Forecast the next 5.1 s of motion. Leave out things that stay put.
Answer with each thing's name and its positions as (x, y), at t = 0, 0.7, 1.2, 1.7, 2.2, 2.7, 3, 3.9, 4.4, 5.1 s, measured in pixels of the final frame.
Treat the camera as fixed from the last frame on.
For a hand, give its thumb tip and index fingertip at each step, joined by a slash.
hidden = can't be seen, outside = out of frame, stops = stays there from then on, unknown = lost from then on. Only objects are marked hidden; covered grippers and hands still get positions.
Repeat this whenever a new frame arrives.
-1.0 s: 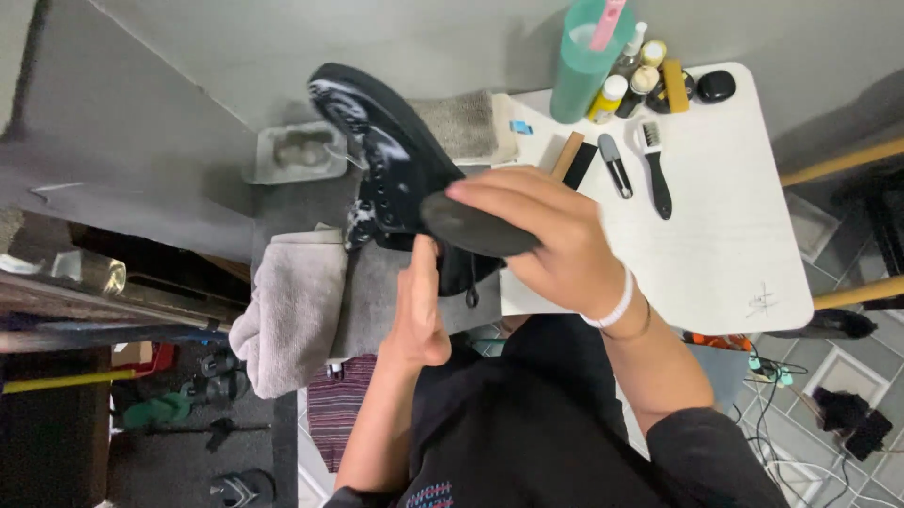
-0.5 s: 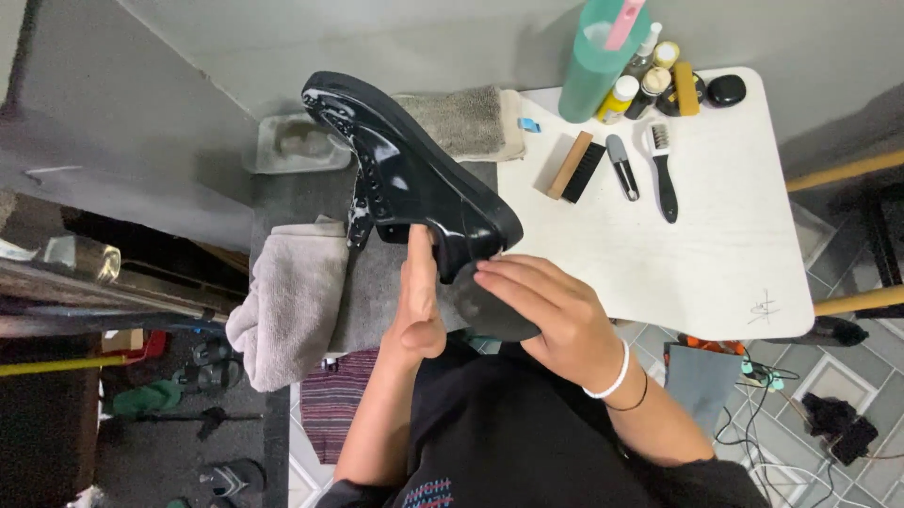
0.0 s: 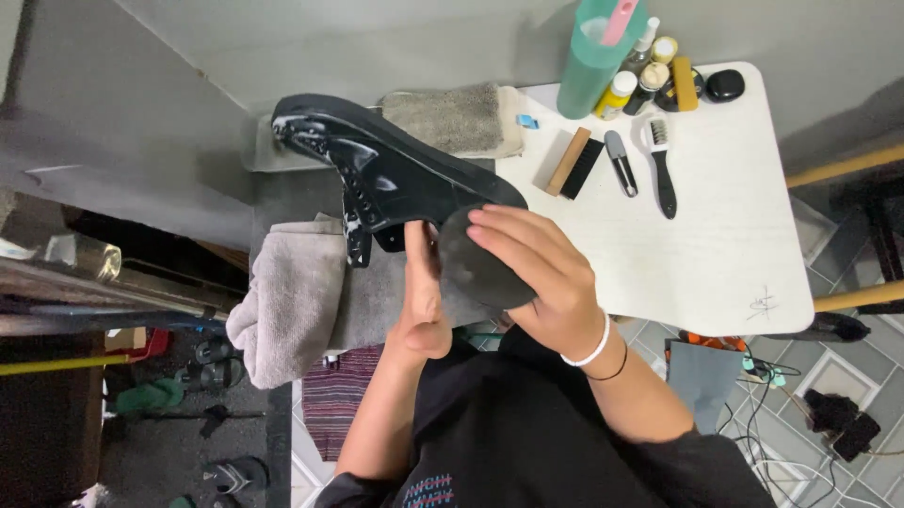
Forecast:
black leather sneaker: (398, 172) (468, 208) (446, 199) (413, 180) (402, 183) (394, 178) (396, 185) (393, 182) (398, 187) (390, 194)
dark gray oval sponge pad: (483, 260) (535, 275) (481, 280) (452, 244) (504, 242) (436, 256) (483, 254) (481, 249) (512, 240) (470, 259)
left hand: (391, 353)/(418, 197) (411, 282)/(460, 211) (376, 253)/(402, 192) (335, 224)/(388, 182) (311, 226)/(363, 185) (288, 237)/(354, 190) (288, 236)/(355, 191) (304, 237)/(362, 192) (316, 234)/(367, 192) (434, 207)/(431, 232)
right hand: (476, 264)/(473, 228) (531, 255)/(532, 229) (487, 266)/(477, 251) (450, 239)/(442, 215) (503, 230)/(495, 215) (435, 253)/(425, 231) (461, 245)/(456, 222) (482, 242)/(478, 225) (500, 234)/(500, 214) (466, 254)/(466, 235)

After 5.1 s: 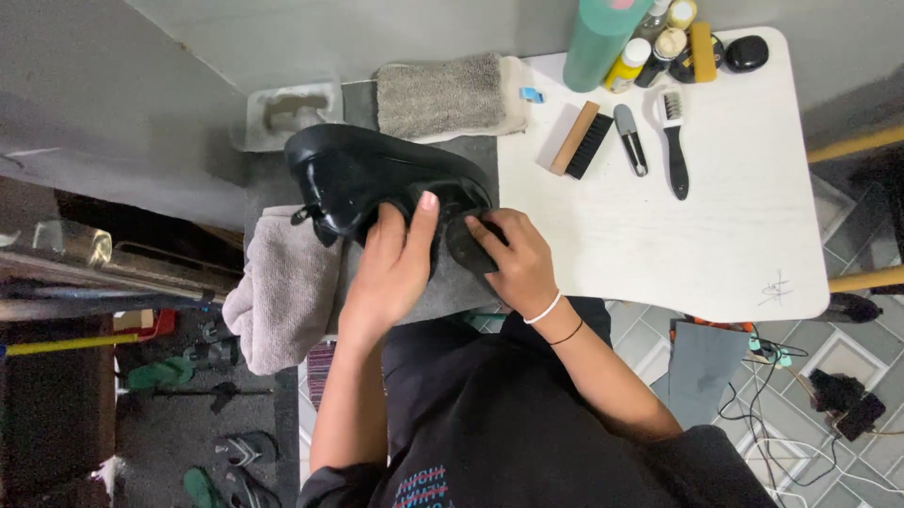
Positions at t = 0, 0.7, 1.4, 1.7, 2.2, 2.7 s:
black leather sneaker: (386, 176) (405, 184) (460, 152) (444, 153) (423, 170) (422, 168)
dark gray oval sponge pad: (472, 243) (495, 234) (492, 221) (502, 238) (451, 257) (452, 251)
left hand: (432, 191)/(430, 216) (401, 167)/(348, 179) (362, 193)/(407, 171) (351, 202)/(392, 177) (343, 239)/(403, 173) (322, 237)/(401, 170)
right hand: (468, 238)/(468, 218) (491, 229)/(492, 202) (487, 224)/(486, 194) (482, 242)/(472, 221) (462, 237)/(436, 224) (471, 238)/(443, 220)

